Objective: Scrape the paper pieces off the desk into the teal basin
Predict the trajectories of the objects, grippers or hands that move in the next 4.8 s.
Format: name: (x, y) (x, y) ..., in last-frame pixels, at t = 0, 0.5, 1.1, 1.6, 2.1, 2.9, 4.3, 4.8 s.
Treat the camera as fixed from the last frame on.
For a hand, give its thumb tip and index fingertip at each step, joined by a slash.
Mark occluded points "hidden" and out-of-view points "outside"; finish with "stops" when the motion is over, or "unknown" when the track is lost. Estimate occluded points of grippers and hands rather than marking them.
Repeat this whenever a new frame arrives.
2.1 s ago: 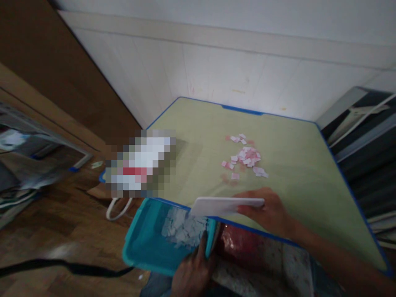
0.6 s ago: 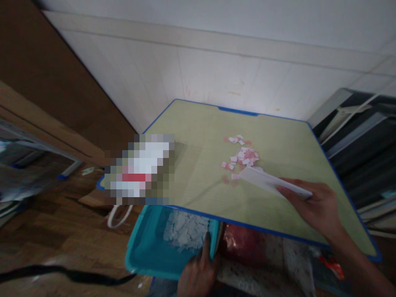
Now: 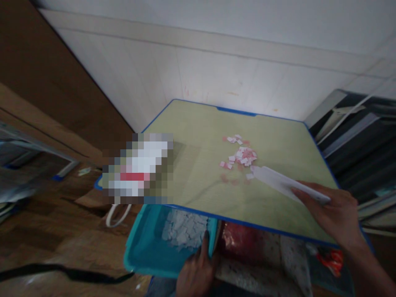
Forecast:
white plastic scraper: (289, 185) (296, 194) (271, 206) (226, 204) (211, 208) (275, 187) (262, 179) (263, 179)
left hand: (209, 265)/(217, 256) (212, 272)/(218, 250) (213, 274)/(217, 254) (214, 277)/(217, 254) (217, 279)/(221, 246) (211, 280)/(217, 254) (211, 279)/(216, 258) (212, 280)/(217, 254)
right hand: (296, 192)/(293, 189) (304, 202)/(299, 197) (277, 211)/(262, 206) (232, 211)/(219, 207) (218, 218)/(206, 206) (281, 194)/(280, 189) (268, 185)/(262, 180) (270, 187)/(264, 182)

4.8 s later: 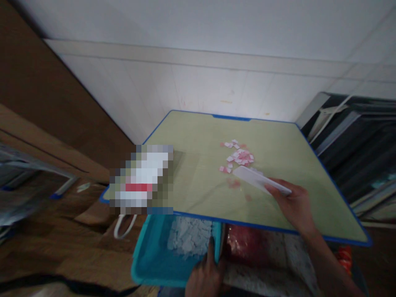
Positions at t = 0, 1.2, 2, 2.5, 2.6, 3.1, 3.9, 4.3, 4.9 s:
white plastic scraper: (261, 180) (263, 174) (242, 192) (273, 212) (276, 214) (274, 192) (290, 223) (295, 176) (295, 179)
right hand: (268, 187)/(262, 183) (270, 180)/(263, 177) (248, 191)/(239, 191) (286, 210)/(271, 210) (289, 212)/(275, 212) (283, 190)/(277, 189) (300, 221)/(299, 220) (305, 177)/(306, 175) (301, 182)/(302, 182)

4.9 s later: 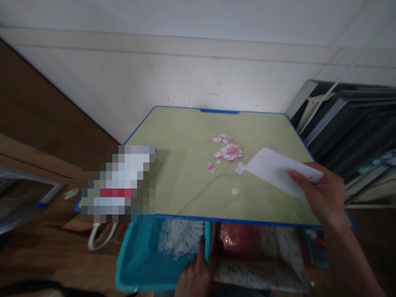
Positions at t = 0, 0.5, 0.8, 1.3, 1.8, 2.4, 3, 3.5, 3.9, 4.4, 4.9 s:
white plastic scraper: (282, 172) (282, 171) (280, 176) (282, 179) (284, 179) (289, 182) (294, 184) (286, 180) (282, 182) (290, 185) (293, 184)
right hand: (287, 175)/(289, 174) (289, 172)/(291, 172) (287, 176)/(289, 177) (289, 181)/(290, 180) (291, 182)/(293, 182) (297, 186)/(299, 187) (304, 185)/(306, 186) (292, 184)/(293, 184) (289, 185)/(290, 185) (299, 190)/(300, 189) (299, 188)/(301, 186)

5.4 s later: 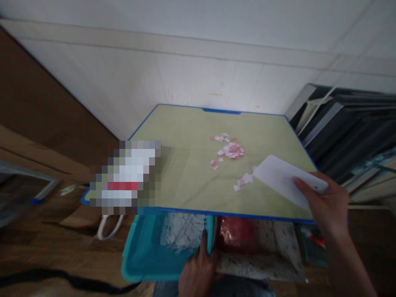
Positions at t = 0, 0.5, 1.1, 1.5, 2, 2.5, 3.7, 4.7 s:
white plastic scraper: (288, 180) (267, 169) (285, 168) (279, 194) (245, 193) (232, 201) (247, 208) (280, 198)
small white paper scrap: (236, 188) (236, 188) (236, 188) (236, 188) (207, 199) (200, 207) hidden hidden
right hand: (296, 182)/(299, 180) (275, 173)/(273, 173) (290, 169)/(290, 169) (286, 199)/(284, 197) (252, 199)/(247, 199) (239, 207)/(235, 207) (253, 214)/(247, 208) (289, 204)/(291, 204)

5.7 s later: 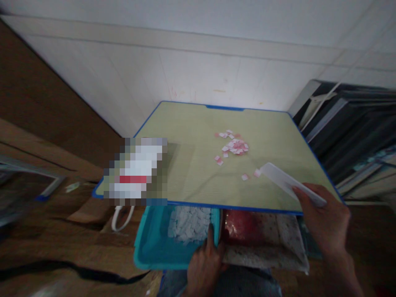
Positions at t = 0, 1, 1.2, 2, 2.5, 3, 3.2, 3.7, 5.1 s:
white plastic scraper: (291, 185) (282, 194) (282, 197) (247, 193) (274, 207) (286, 202) (295, 177) (289, 180) (263, 168)
right hand: (299, 191)/(300, 190) (290, 200)/(289, 198) (289, 201)/(286, 198) (255, 197)/(247, 193) (284, 209)/(279, 208) (293, 205)/(289, 204) (304, 182)/(305, 180) (295, 186)/(296, 184) (273, 173)/(269, 170)

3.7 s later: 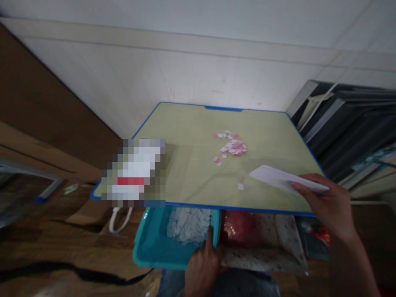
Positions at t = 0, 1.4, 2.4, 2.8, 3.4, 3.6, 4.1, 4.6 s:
white plastic scraper: (286, 180) (261, 169) (280, 182) (265, 180) (265, 191) (269, 196) (245, 161) (250, 166)
right hand: (293, 187)/(293, 184) (271, 173)/(267, 171) (291, 186)/(288, 182) (274, 176)/(268, 172) (273, 189)/(271, 188) (277, 197)/(276, 198) (251, 163)/(246, 161) (256, 169)/(252, 167)

